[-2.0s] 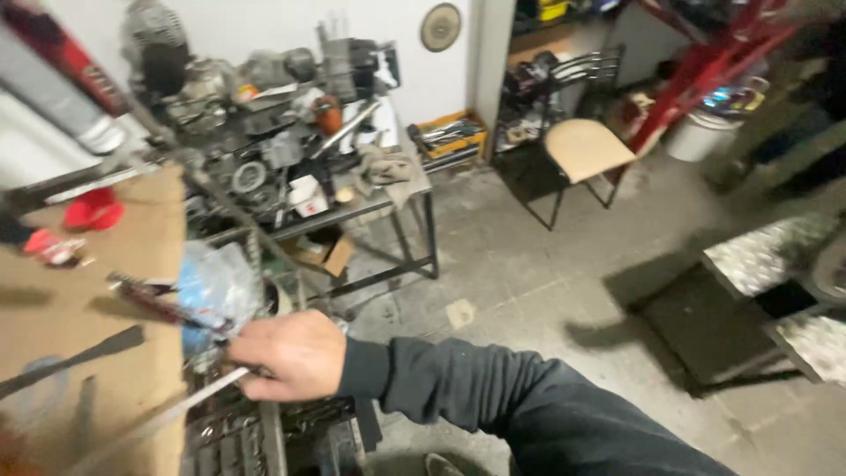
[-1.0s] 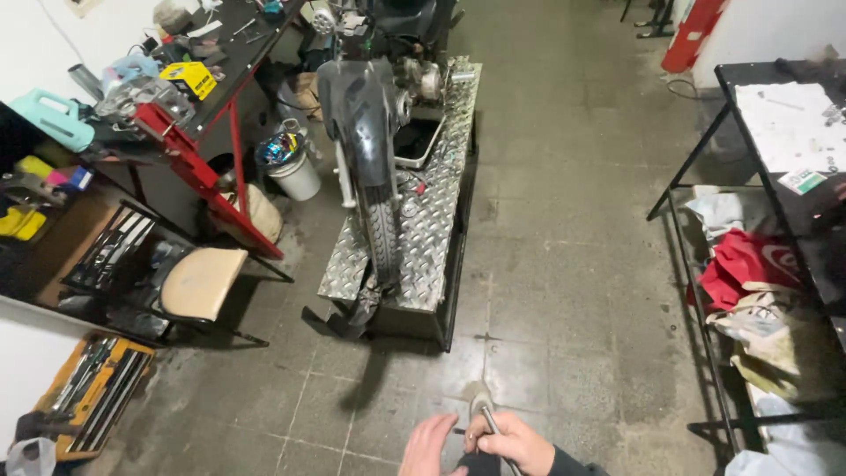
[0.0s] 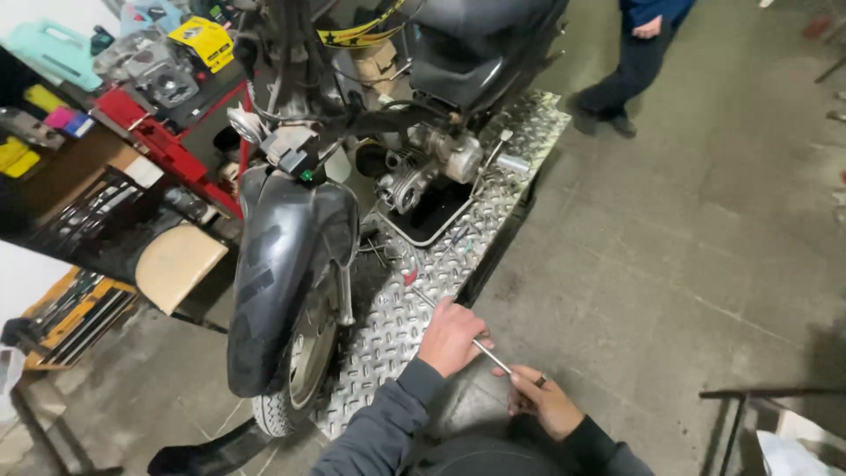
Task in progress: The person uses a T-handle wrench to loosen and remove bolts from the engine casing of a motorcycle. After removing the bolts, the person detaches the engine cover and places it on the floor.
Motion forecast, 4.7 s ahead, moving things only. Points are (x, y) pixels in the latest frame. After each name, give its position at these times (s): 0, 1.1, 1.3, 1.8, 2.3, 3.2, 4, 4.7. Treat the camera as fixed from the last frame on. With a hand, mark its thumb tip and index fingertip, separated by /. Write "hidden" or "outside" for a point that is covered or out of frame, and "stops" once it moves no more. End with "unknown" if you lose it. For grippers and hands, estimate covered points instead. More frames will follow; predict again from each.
steel T-handle wrench: (473, 342) (462, 288) (458, 303) (447, 316) (450, 316) (449, 315) (444, 313) (447, 308)
left hand: (490, 347)/(480, 339) (464, 290)/(466, 284) (459, 301)/(459, 297) (454, 321)/(446, 317) (458, 333)/(450, 311) (478, 335)/(474, 328) (478, 336)/(474, 330) (478, 336)/(476, 323)
right hand: (515, 377)/(497, 378) (494, 304)/(479, 313) (492, 315)/(473, 325) (485, 350)/(480, 342) (509, 339)/(502, 336) (528, 350)/(508, 352) (540, 337)/(506, 342) (530, 344)/(509, 359)

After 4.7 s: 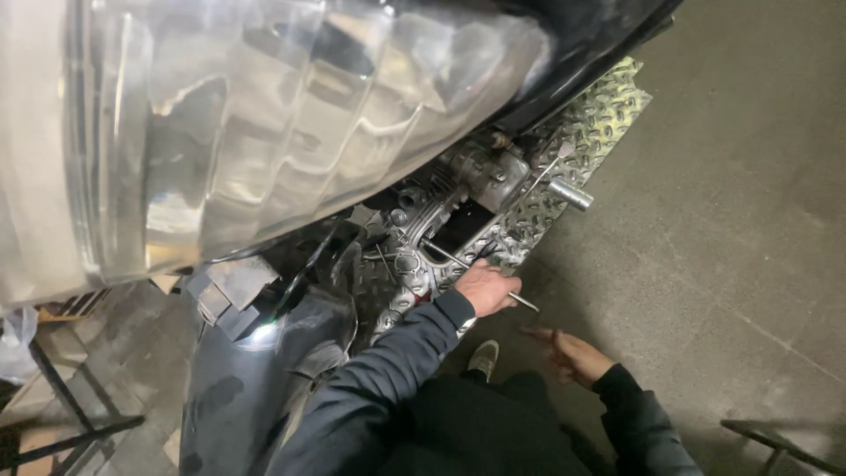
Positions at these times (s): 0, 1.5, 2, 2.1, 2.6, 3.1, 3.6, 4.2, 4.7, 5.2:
steel T-handle wrench: (481, 275) (498, 274) (499, 276) (501, 275) (508, 279) (520, 300) (515, 300) (516, 290) (522, 280) (520, 277)
left hand: (513, 308)/(511, 294) (445, 241)/(449, 247) (444, 236)/(455, 231) (445, 232)/(454, 228) (445, 232)/(455, 228) (474, 290)/(486, 288) (493, 269)/(509, 277) (509, 278)/(521, 286) (515, 270)/(528, 272) (513, 267)/(527, 268)
right hand: (568, 322)/(539, 331) (554, 294)/(557, 275) (553, 300)/(546, 286) (554, 301)/(546, 289) (565, 307)/(556, 297) (582, 321)/(572, 310) (556, 338)/(537, 322) (553, 331)/(538, 322) (565, 320)/(549, 313) (563, 321)/(546, 314)

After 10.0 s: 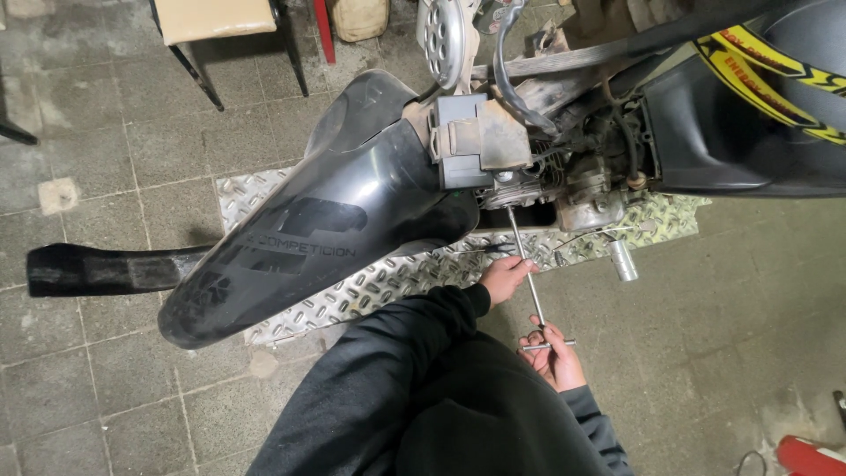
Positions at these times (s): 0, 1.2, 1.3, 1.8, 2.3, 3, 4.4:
steel T-handle wrench: (529, 275) (491, 278) (493, 277) (493, 275) (487, 277) (478, 279) (487, 273)
left hand: (529, 263)/(537, 272) (491, 260)/(495, 272) (492, 260)/(496, 272) (492, 261)/(493, 273) (489, 260)/(491, 274) (483, 256)/(484, 270) (490, 265)/(489, 279)
right hand: (548, 331)/(534, 319) (511, 328)/(498, 315) (513, 328)/(498, 315) (520, 324)/(499, 314) (504, 327)/(492, 323) (491, 326)/(479, 320) (492, 328)/(480, 315)

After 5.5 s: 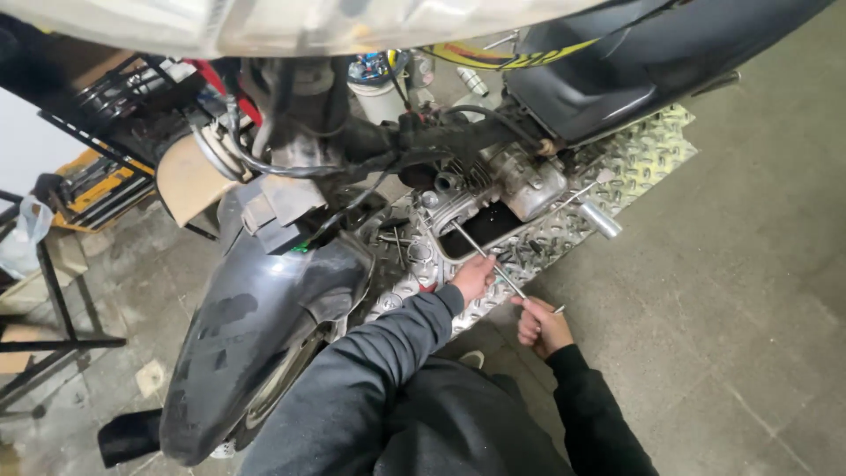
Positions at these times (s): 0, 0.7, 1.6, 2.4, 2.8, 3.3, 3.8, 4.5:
steel T-handle wrench: (496, 267) (487, 275) (483, 272) (486, 278) (485, 280) (488, 272) (491, 276) (490, 289)
left hand: (491, 257)/(499, 268) (502, 283)/(506, 294) (516, 301)/(512, 311) (506, 286)/(510, 302) (504, 284)/(510, 300) (502, 275)/(508, 290) (500, 271)/(506, 288) (491, 269)/(497, 288)
right hand: (528, 303)/(514, 304) (540, 323)/(521, 318) (533, 340)/(512, 338) (538, 345)/(509, 335) (548, 338)/(523, 334) (548, 336)/(535, 326) (541, 351)/(526, 341) (544, 357)/(530, 345)

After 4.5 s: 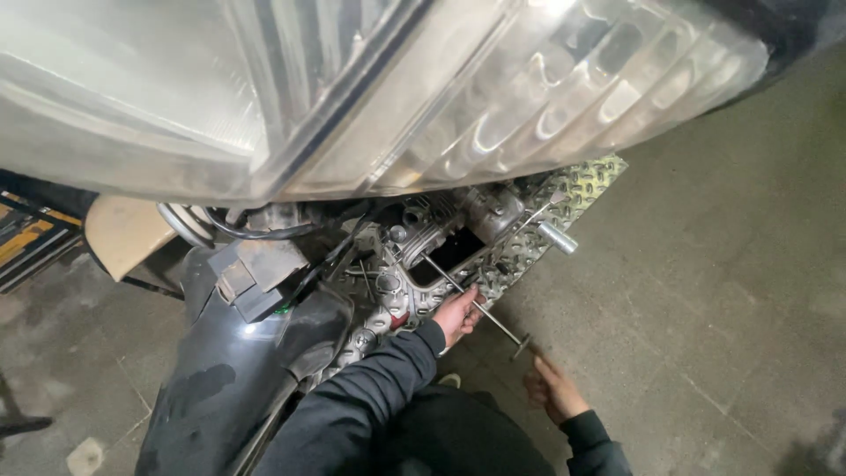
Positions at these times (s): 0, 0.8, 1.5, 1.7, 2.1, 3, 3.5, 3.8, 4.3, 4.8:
steel T-handle wrench: (475, 303) (477, 312) (491, 316) (529, 295) (508, 282) (453, 284) (463, 304) (473, 307) (468, 291) (478, 304)
left hand: (474, 283)/(482, 301) (429, 255)/(440, 258) (419, 264)/(432, 265) (425, 286)/(436, 287) (439, 300)/(445, 300) (449, 304)/(452, 319) (437, 298)/(449, 300) (442, 289)/(455, 289) (445, 279)/(450, 256) (420, 284)/(424, 274)
right hand: (536, 362)/(521, 352) (511, 338)/(499, 328) (540, 338)/(527, 327) (557, 318)/(543, 307) (542, 309)/(529, 297) (495, 327)/(488, 331) (509, 340)/(502, 344) (514, 342)/(502, 340) (503, 332)/(489, 325) (515, 340)/(507, 340)

